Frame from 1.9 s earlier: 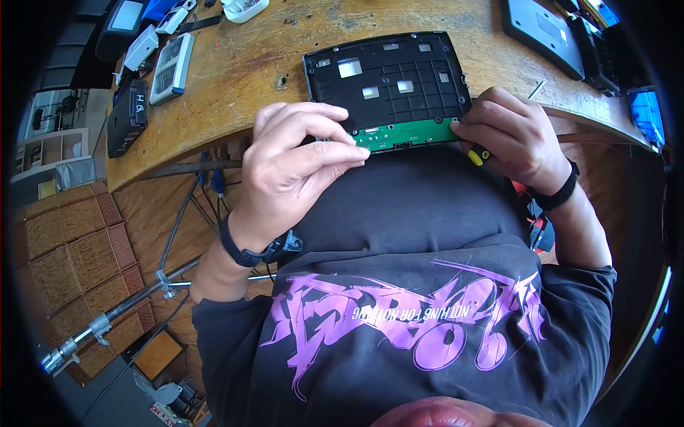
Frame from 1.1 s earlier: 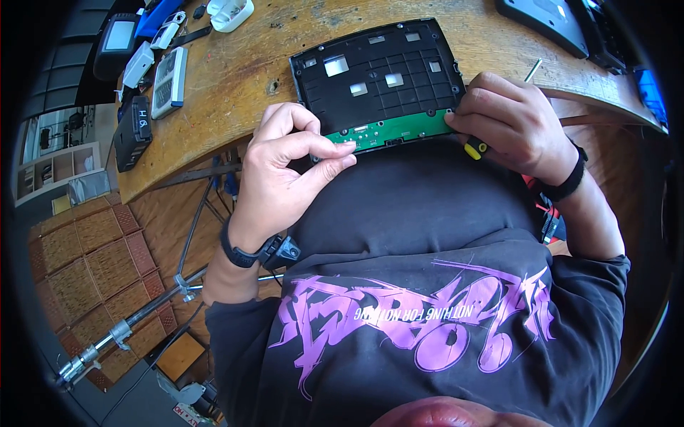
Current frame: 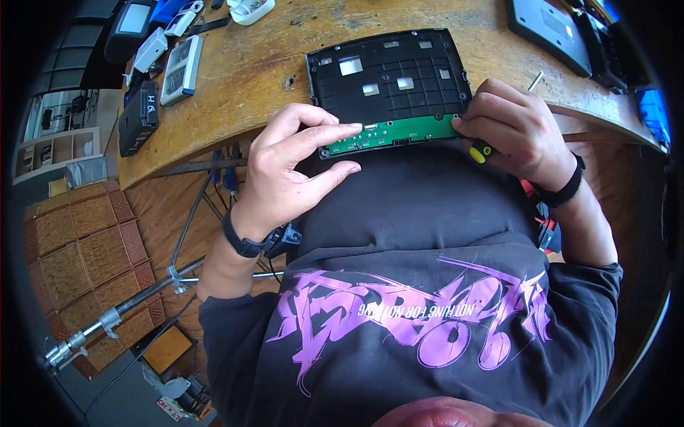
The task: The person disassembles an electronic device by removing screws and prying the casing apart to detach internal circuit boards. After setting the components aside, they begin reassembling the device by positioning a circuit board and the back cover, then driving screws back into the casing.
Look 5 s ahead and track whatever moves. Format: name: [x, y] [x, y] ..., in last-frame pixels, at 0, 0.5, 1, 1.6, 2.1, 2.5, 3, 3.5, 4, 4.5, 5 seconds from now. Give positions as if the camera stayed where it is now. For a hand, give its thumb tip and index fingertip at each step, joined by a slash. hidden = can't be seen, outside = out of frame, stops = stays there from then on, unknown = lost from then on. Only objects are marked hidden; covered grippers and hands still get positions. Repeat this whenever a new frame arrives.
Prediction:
black plastic device casing: [387, 88] [372, 59] [365, 46] [363, 46] [366, 46] [367, 46] [369, 46] [372, 47] [374, 43] [374, 44] [378, 48]
narrow green circuit board: [392, 131] [386, 95] [381, 81] [378, 81] [379, 83] [379, 81] [378, 80] [381, 81] [384, 79] [384, 80] [390, 80]
green and yellow screwdriver: [484, 148] [492, 88] [479, 75] [475, 81] [471, 89] [463, 97] [465, 103] [463, 103] [469, 98] [468, 103] [491, 26]
left hand: [347, 167]/[353, 129] [326, 130]/[330, 102] [322, 113]/[320, 92] [320, 111]/[318, 96] [327, 113]/[322, 90] [330, 113]/[326, 89] [332, 114]/[329, 89] stops
right hand: [475, 137]/[469, 125] [479, 99]/[466, 77] [469, 88]/[455, 69] [468, 95]/[454, 71] [477, 92]/[436, 63] [471, 90]/[435, 63] [478, 95]/[437, 61] [476, 96]/[439, 62] [481, 92]/[441, 60] [480, 93]/[439, 61] [446, 34]/[430, 9]

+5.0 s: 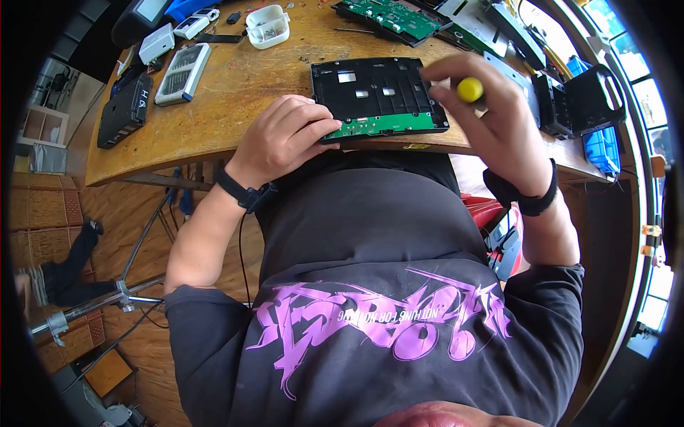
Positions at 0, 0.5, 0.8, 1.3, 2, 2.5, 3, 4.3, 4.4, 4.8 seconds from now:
black plastic device casing: [377, 97] [366, 95] stops
green and yellow screwdriver: [472, 96] [385, 81] [368, 82] [361, 92] [365, 87] [364, 86] [354, 86] [340, 78] [343, 75] [342, 69]
right hand: [441, 99]/[434, 79] [376, 46]/[385, 63] [352, 48]/[369, 60] [342, 67]/[363, 70] [354, 59]/[358, 41] [368, 70]/[364, 55] [369, 76]/[355, 61] [332, 58]/[336, 34] [337, 55]/[333, 31] [340, 50]/[331, 34]

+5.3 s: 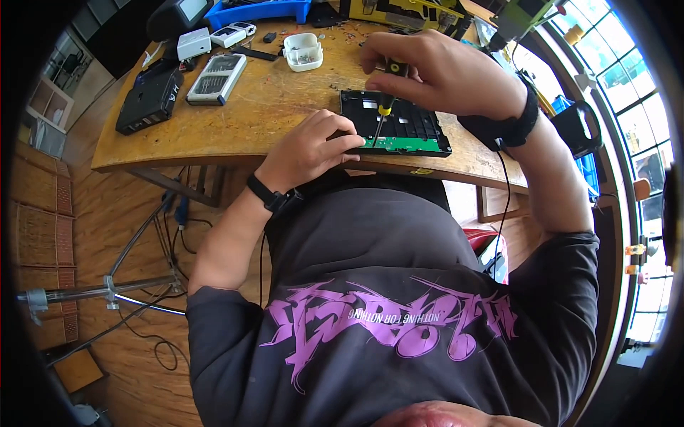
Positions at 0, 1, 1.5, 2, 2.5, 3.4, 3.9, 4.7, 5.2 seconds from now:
black plastic device casing: [392, 123] [395, 127] [387, 122] [381, 115] [387, 120] stops
green and yellow screwdriver: [388, 96] hidden hidden hidden [409, 86] [394, 88] [392, 91] [384, 93] [383, 88]
left hand: [350, 158]/[362, 142] [350, 157]/[359, 141] [347, 157]/[353, 140] [347, 151]/[349, 137] [347, 150]/[352, 134] stops
right hand: [378, 84]/[374, 64] [386, 118]/[378, 113] [380, 146]/[373, 144] [385, 140]/[368, 133] [397, 94]/[381, 76] [397, 61]/[398, 54] [396, 64]/[398, 56] [382, 65]/[369, 47] [380, 59]/[368, 40]

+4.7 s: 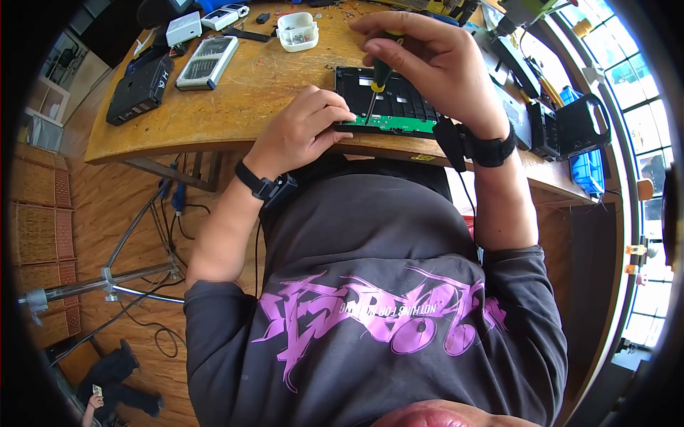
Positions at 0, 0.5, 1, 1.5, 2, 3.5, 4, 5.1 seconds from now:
green and yellow screwdriver: [382, 73] [380, 67] [393, 89] [395, 94] [392, 86] [391, 90] [381, 59] [367, 63]
right hand: [378, 42]/[364, 23] [377, 35]/[363, 14] [387, 60]/[373, 42] [388, 68]/[371, 52] [385, 60]/[364, 36] [383, 72]/[369, 46] [380, 55]/[368, 45] [378, 42]/[363, 45]

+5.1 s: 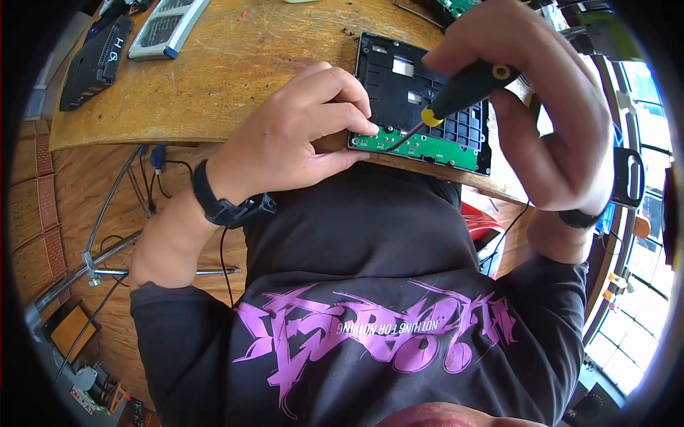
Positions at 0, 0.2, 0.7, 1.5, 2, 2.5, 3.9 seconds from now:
green and yellow screwdriver: [453, 98] [455, 124] [463, 155] [462, 149] [449, 125] [443, 130] [451, 128]
right hand: [500, 70]/[452, 48] [475, 76]/[449, 65] [469, 138]/[441, 79] [448, 191]/[412, 119] [445, 132]/[431, 79] [444, 128]/[422, 85] [432, 133]/[413, 70]

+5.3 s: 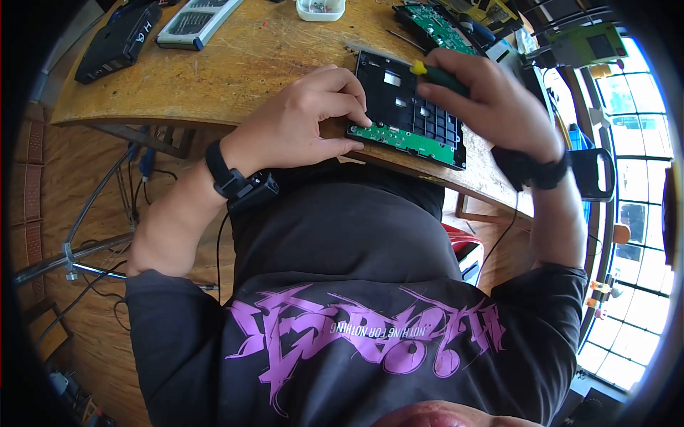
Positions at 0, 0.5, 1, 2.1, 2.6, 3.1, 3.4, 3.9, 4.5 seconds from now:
black plastic device casing: [408, 109] [407, 98] [408, 98] [401, 96] [402, 96] [411, 100] [414, 104] [419, 113] [425, 115]
narrow green circuit board: [403, 140] [367, 132] [365, 132] [365, 134] [367, 134] [365, 134] [363, 135] [406, 140] [413, 143]
green and yellow screwdriver: [430, 73] [395, 116] [393, 115] [386, 108] [382, 110] [380, 116] [389, 120] [472, 107] [460, 106]
left hand: [350, 141]/[360, 124] [351, 142]/[362, 123] [350, 142]/[363, 123] [352, 147]/[359, 127] [352, 149]/[360, 128] [353, 147]/[363, 129] [352, 145]/[365, 127] [360, 138]/[372, 120] [371, 132]/[387, 132]
right hand: [428, 99]/[436, 87] [383, 135]/[405, 133] [386, 135]/[407, 127] [383, 139]/[408, 131] [383, 139]/[405, 131] [384, 136]/[406, 134] [387, 135]/[408, 138] [452, 124]/[473, 114] [439, 143]/[462, 122]

